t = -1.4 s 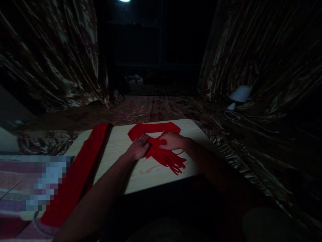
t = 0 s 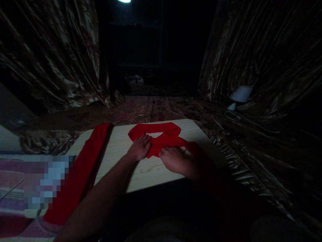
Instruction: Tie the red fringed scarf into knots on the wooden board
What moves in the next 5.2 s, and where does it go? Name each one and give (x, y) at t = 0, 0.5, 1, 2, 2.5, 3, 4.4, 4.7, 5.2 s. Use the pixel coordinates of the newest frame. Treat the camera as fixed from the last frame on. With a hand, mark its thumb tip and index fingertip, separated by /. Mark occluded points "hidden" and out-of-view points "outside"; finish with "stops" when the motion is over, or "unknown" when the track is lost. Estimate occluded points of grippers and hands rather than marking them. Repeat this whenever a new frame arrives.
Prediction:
left hand: (151, 143)/(150, 137) (151, 143)/(150, 137) (157, 144)/(153, 137) (157, 145)/(153, 137) (156, 145)/(153, 137) (153, 146)/(153, 138) (141, 148)/(138, 149) (143, 149)/(142, 148) (147, 150)/(148, 148)
right hand: (164, 158)/(161, 157) (157, 162)/(154, 162) (155, 162)/(157, 163) (201, 144)/(199, 144) unknown

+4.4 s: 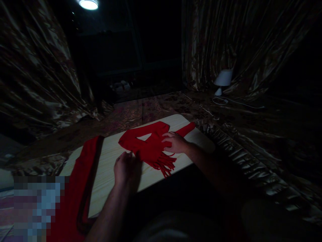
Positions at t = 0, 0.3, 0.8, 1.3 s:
left hand: (130, 154)/(128, 155) (132, 154)/(131, 154) (137, 154)/(138, 152) (147, 148)/(148, 143)

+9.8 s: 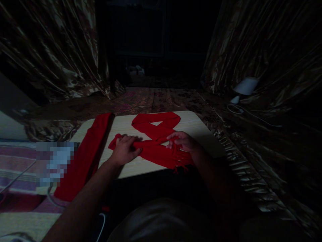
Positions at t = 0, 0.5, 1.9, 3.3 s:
left hand: (141, 149)/(141, 140) (151, 151)/(155, 145) (150, 152)/(155, 146) (149, 146)/(150, 142)
right hand: (175, 142)/(168, 138) (173, 143)/(168, 141) (157, 141)/(158, 136) (157, 144)/(157, 139)

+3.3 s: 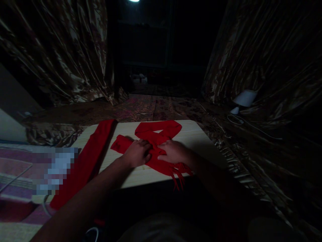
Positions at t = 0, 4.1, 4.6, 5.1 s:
red fringed scarf: (156, 146) (170, 136) (167, 142) (170, 141)
left hand: (150, 155)/(151, 150) (162, 154)/(162, 146) (161, 146)/(160, 149) unknown
right hand: (158, 153)/(158, 148) (193, 105)/(190, 106) (182, 147)/(181, 143) (177, 127)/(177, 131)

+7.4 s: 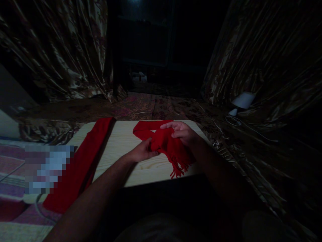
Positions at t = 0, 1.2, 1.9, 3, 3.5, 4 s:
left hand: (160, 154)/(162, 142) (150, 142)/(154, 139) (154, 142)/(153, 139) (155, 148)/(158, 142) stops
right hand: (172, 137)/(161, 128) (165, 127)/(160, 122) (171, 130)/(173, 131) (181, 144)/(181, 137) (180, 121)/(180, 120) (179, 129)/(180, 129)

